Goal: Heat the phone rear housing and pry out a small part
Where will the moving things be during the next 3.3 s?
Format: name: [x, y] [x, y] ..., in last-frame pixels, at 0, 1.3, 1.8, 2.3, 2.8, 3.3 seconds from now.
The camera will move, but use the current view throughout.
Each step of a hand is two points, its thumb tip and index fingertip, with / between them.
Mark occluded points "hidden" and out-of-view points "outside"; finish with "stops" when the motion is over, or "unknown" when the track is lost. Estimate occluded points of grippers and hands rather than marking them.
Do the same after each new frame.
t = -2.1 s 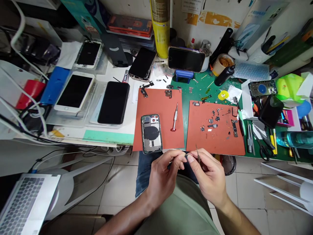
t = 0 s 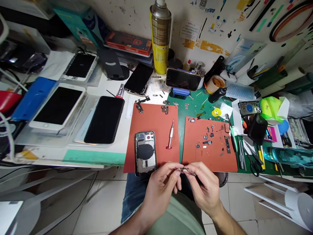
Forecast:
phone rear housing: [145, 152] [145, 152] [145, 152] [145, 152] [145, 152] [141, 169]
metal tweezers: [193, 174] [215, 132] [253, 165] [245, 152] hidden hidden
right hand: [189, 173]/[183, 171] [211, 134]/[213, 146] [257, 170]/[248, 166] [247, 157]/[246, 151] [164, 172]/[162, 172] [153, 182]/[151, 182]

